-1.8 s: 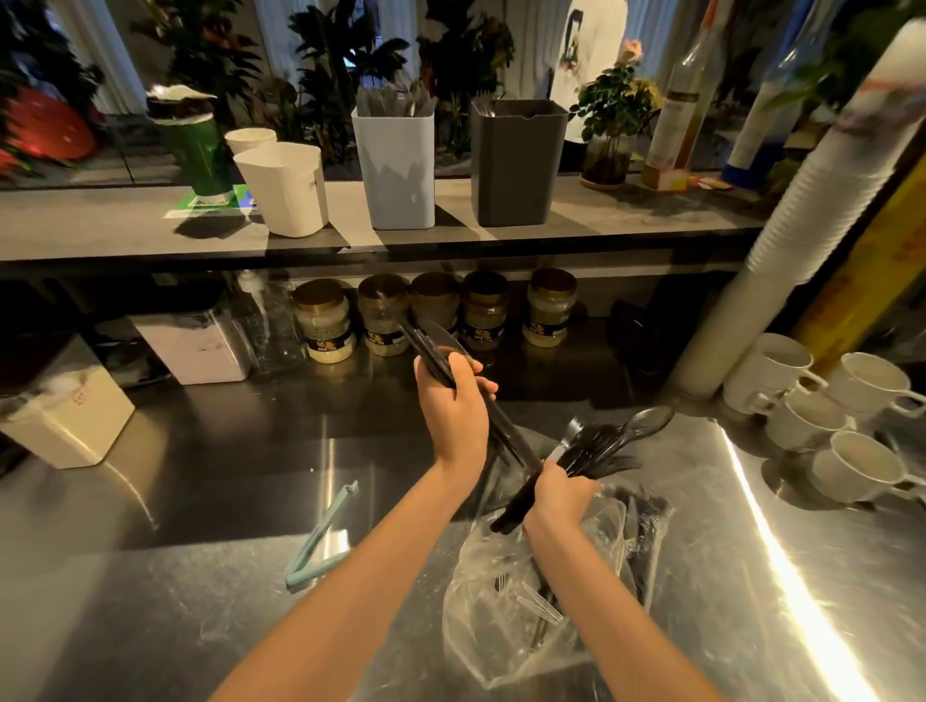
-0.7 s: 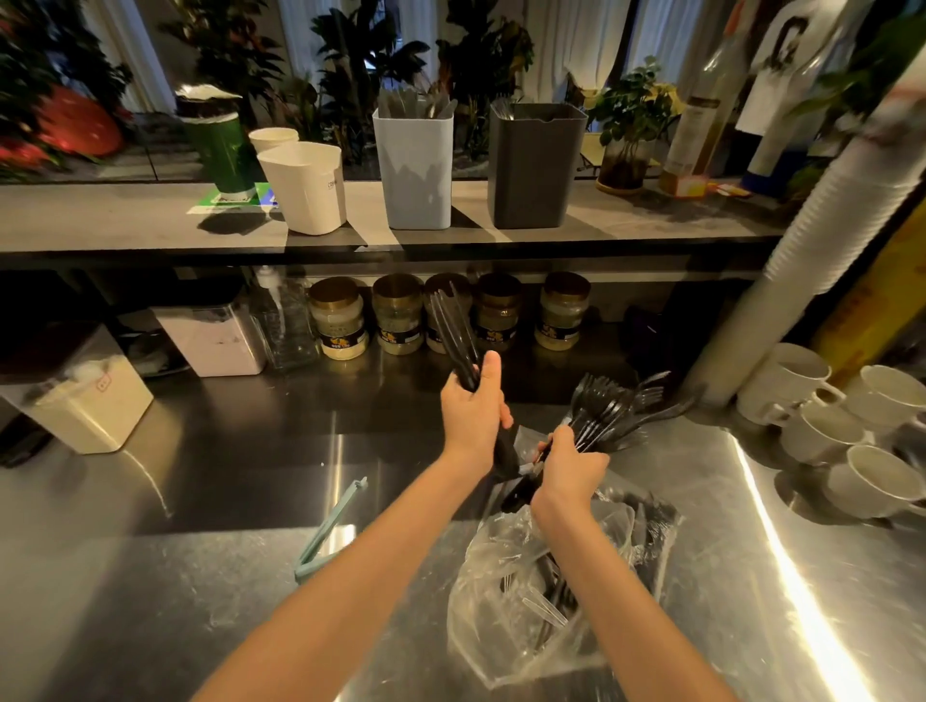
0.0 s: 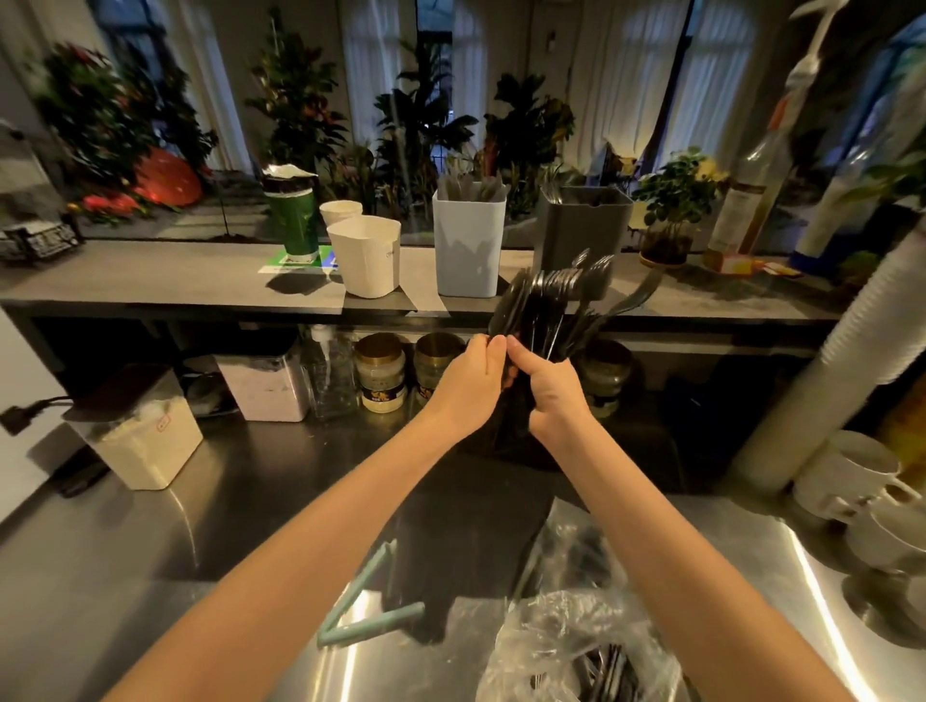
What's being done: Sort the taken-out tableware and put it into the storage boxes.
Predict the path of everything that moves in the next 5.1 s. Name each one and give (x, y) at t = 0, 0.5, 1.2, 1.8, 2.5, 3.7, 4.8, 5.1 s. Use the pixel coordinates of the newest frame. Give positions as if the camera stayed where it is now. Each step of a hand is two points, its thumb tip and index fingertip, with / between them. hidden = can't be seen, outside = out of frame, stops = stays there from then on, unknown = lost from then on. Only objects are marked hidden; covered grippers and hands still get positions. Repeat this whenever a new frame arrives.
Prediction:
bunch of black plastic knives: (501, 355) (475, 188) (468, 142) (469, 176) (460, 171) stops
bunch of black plastic forks: (544, 347) (525, 163) (504, 119) (509, 118) (569, 150) (515, 333) (506, 339) (509, 362)
left hand: (499, 332)/(508, 355) (483, 180)/(503, 177) (477, 145)/(481, 135) (454, 173)/(444, 157) (512, 148)/(527, 161) (542, 334)/(543, 337) (530, 328)/(536, 313) (542, 366)/(554, 366)
right hand: (506, 342)/(510, 338) (489, 175)/(495, 162) (474, 136)/(482, 120) (484, 128)/(498, 120) (542, 136)/(542, 143) (486, 404)/(521, 349) (531, 395)/(515, 399) (578, 318)/(560, 317)

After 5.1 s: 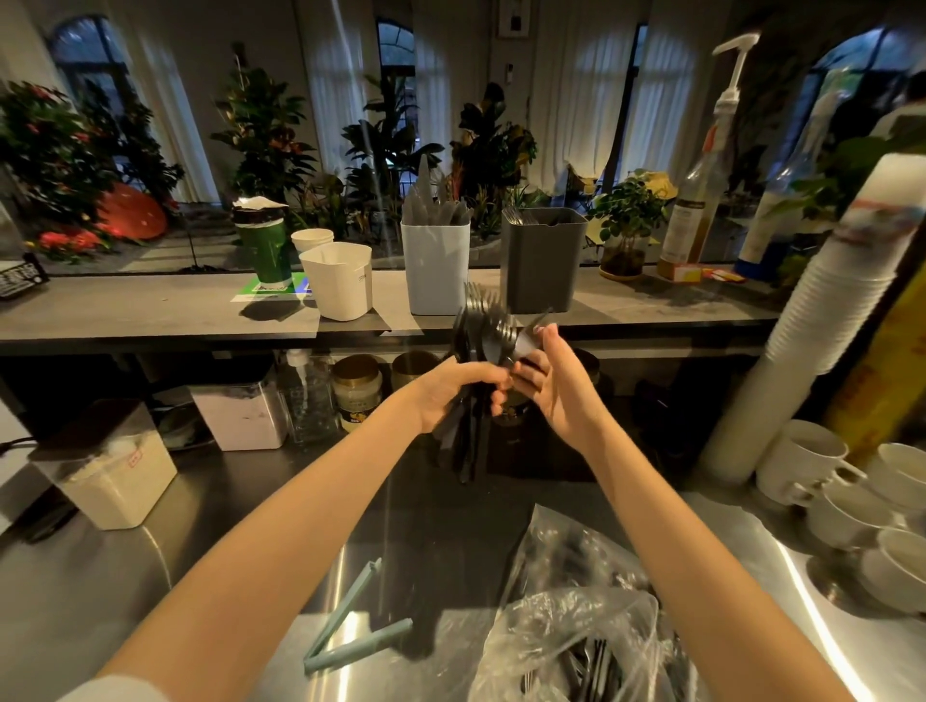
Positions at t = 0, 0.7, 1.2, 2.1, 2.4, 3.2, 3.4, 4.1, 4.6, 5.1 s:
bunch of black plastic forks: (479, 373) (502, 404) (499, 401) (522, 385) (542, 371) (563, 316) (567, 296) (579, 154) (548, 164) (542, 210)
left hand: (510, 376)/(520, 374) (525, 412)/(531, 410) (510, 426)/(519, 400) (533, 404)/(535, 402) (491, 339)/(506, 376) (517, 332)/(526, 349) (517, 304)/(533, 333) (613, 118)/(569, 105) (574, 140)/(536, 126) (554, 202)/(517, 202)
right hand: (539, 328)/(524, 329) (509, 355)/(498, 350) (485, 380)/(476, 370) (503, 345)/(509, 340) (532, 335)/(560, 320) (539, 300)/(554, 290) (543, 280)/(555, 272) (551, 162)/(571, 131) (523, 173)/(531, 149) (534, 224)/(535, 210)

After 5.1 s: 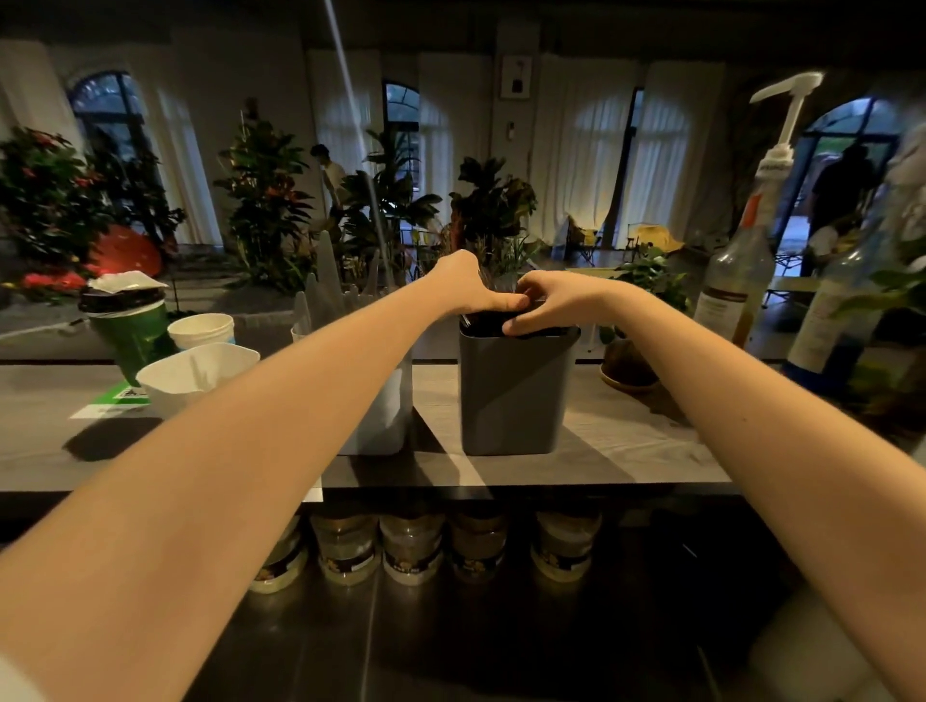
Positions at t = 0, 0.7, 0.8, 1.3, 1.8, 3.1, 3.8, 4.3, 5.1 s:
left hand: (530, 296)/(475, 296) (523, 357)/(492, 382) (530, 437)/(497, 471) outside outside outside outside outside outside
right hand: (500, 327)/(505, 303) (541, 344)/(542, 338) (538, 414)/(538, 406) outside outside outside outside outside outside

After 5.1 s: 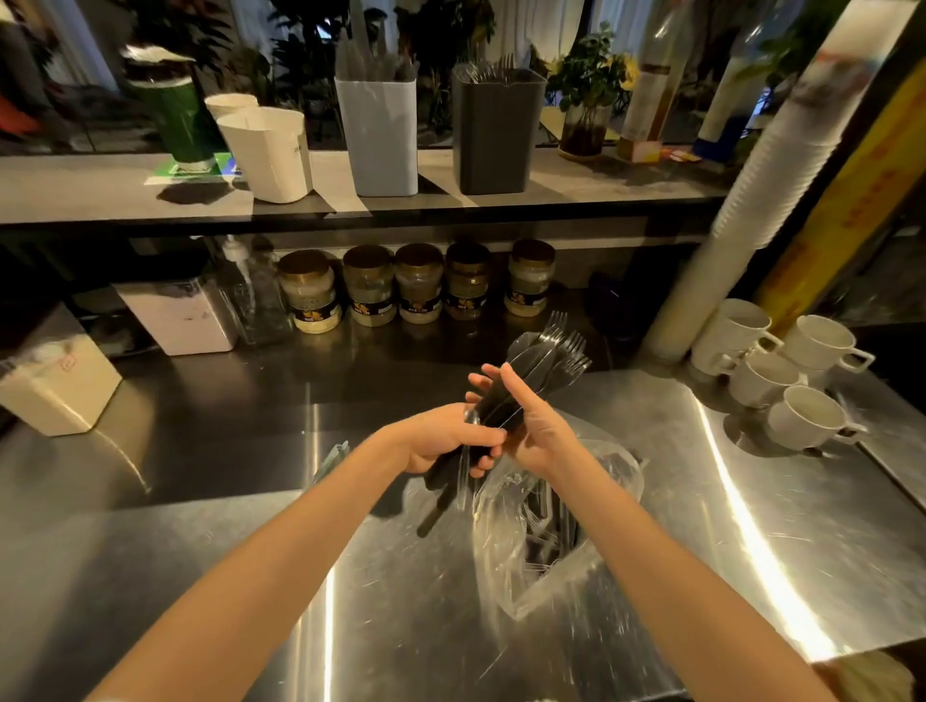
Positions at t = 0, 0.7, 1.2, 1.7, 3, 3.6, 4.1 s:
bunch of black plastic cutlery, mostly forks: (503, 411) (518, 386) (526, 374) (507, 387) (498, 439) (481, 451) (479, 464)
small clear plastic spoon: hidden hidden (443, 483) hidden (436, 497) (429, 501) (421, 506)
left hand: (508, 444)/(508, 442) (460, 420)/(478, 424) (454, 404)/(480, 439) (476, 407)/(503, 422) (428, 506)/(442, 495) (485, 422)/(473, 425) (474, 419)/(468, 428)
right hand: (492, 373)/(475, 375) (509, 355)/(503, 336) (517, 346)/(516, 329) (483, 372)/(489, 349) (479, 412)/(467, 415) (478, 420)/(448, 441) (473, 421)/(444, 441)

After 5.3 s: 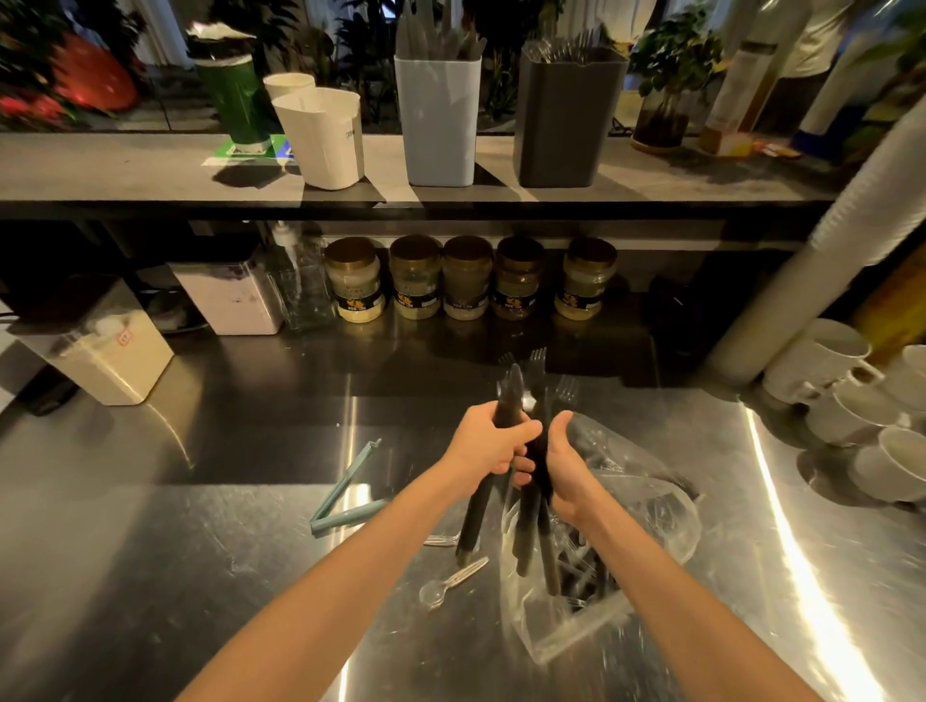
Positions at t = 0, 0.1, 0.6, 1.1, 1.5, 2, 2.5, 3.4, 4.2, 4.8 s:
bunch of black plastic cutlery, mostly forks: (537, 470) (534, 465) (531, 446) (534, 442) (532, 453) (524, 444) (543, 473) (556, 453) (525, 481) (577, 499)
small bunch of black plastic knives: (491, 460) (491, 462) (489, 460) (487, 447) (493, 437) (477, 424) (424, 379) (459, 413) (474, 419) (445, 558)
left hand: (538, 424)/(528, 428) (545, 427)/(529, 434) (521, 420)/(517, 423) (520, 397)/(512, 408) (529, 401)/(521, 395) (500, 381)/(499, 383) (426, 333)/(436, 339) (470, 360)/(479, 375) (480, 377)/(482, 383) (518, 533)/(499, 517)
right hand: (557, 409)/(499, 418) (559, 406)/(493, 418) (552, 408)/(495, 421) (528, 411)/(495, 423) (508, 422)/(497, 423) (497, 434)/(492, 406) (521, 464)/(508, 446) (522, 431)/(516, 427) (479, 472)/(486, 479) (545, 470)/(544, 468)

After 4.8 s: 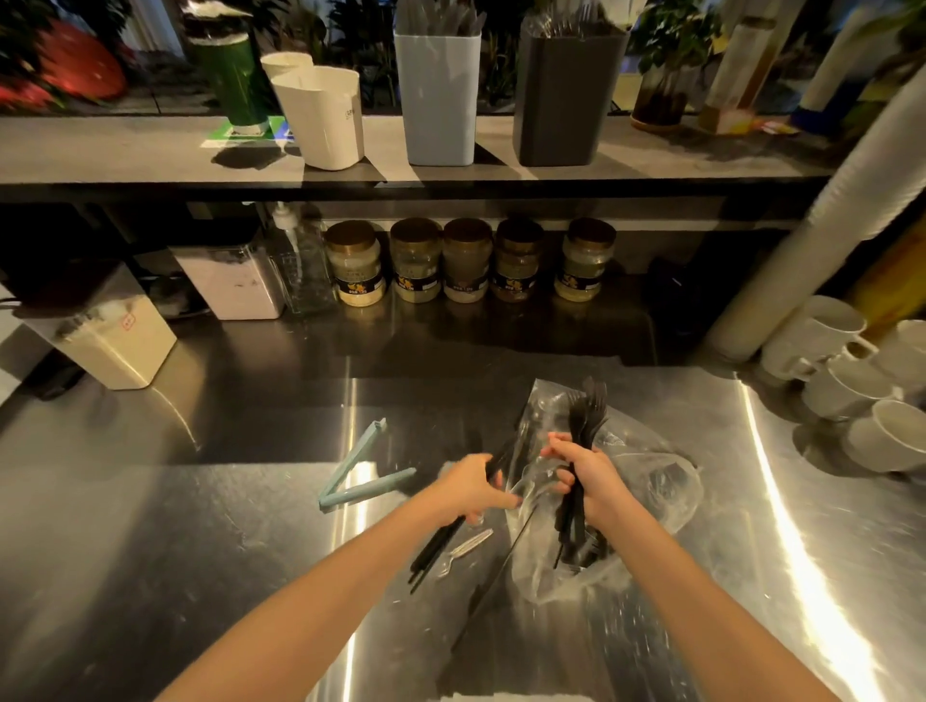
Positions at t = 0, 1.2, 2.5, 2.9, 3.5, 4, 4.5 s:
bunch of black plastic cutlery, mostly forks: (579, 470) (489, 495) (406, 236) (360, 143) outside outside outside
small bunch of black plastic knives: (451, 528) (416, 400) (328, 149) (284, 59) (306, 26) outside outside
left hand: (522, 503)/(503, 489) (427, 355)/(426, 376) (346, 155)/(364, 149) (303, 54)/(307, 62) (323, 32)/(331, 33) outside outside
right hand: (548, 443)/(547, 442) (461, 459)/(452, 470) (371, 224)/(365, 237) (321, 138)/(328, 150) outside outside outside

